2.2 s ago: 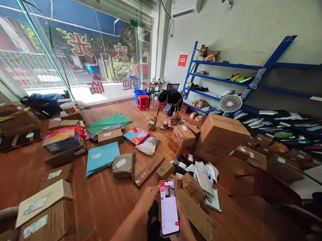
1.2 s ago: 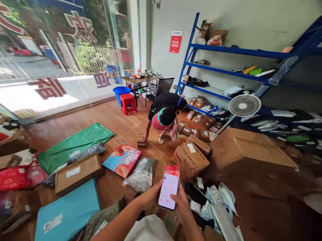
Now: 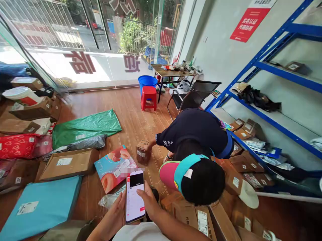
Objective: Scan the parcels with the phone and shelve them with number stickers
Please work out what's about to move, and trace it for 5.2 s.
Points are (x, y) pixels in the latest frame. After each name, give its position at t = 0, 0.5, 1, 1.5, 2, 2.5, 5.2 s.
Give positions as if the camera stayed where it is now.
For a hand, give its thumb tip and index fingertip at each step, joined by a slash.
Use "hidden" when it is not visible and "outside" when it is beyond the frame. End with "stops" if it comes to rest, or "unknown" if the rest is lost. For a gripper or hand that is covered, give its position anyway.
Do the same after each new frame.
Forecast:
smartphone: (135, 195) (151, 189) (146, 183) (147, 147) (144, 116) (149, 103) (132, 162)
left hand: (123, 193)/(134, 184) (139, 189)/(147, 180) (135, 185)/(143, 175) (139, 147)/(145, 144) (140, 116)/(142, 115) (148, 104)/(144, 105) unknown
right hand: (138, 190)/(137, 183) (154, 189)/(150, 178) (147, 182)/(145, 175) (146, 147)/(146, 144) (148, 115)/(144, 114) (154, 105)/(148, 102) (132, 158)/(131, 161)

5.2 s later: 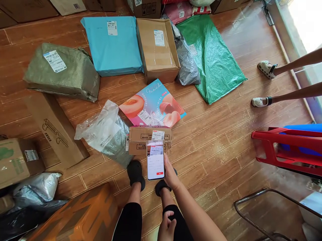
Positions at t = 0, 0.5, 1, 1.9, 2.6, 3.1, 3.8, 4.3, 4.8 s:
smartphone: (155, 161) (155, 159) (157, 161) (178, 193) (175, 191) (165, 175) (160, 163) (160, 165) (194, 218)
right hand: (165, 158)/(158, 153) (158, 169)/(158, 152) (159, 178)/(160, 155) (190, 196)/(178, 180) (190, 191)/(177, 180) (177, 175)/(167, 169) (171, 161)/(162, 156) (173, 165)/(163, 159) (219, 217)/(191, 192)

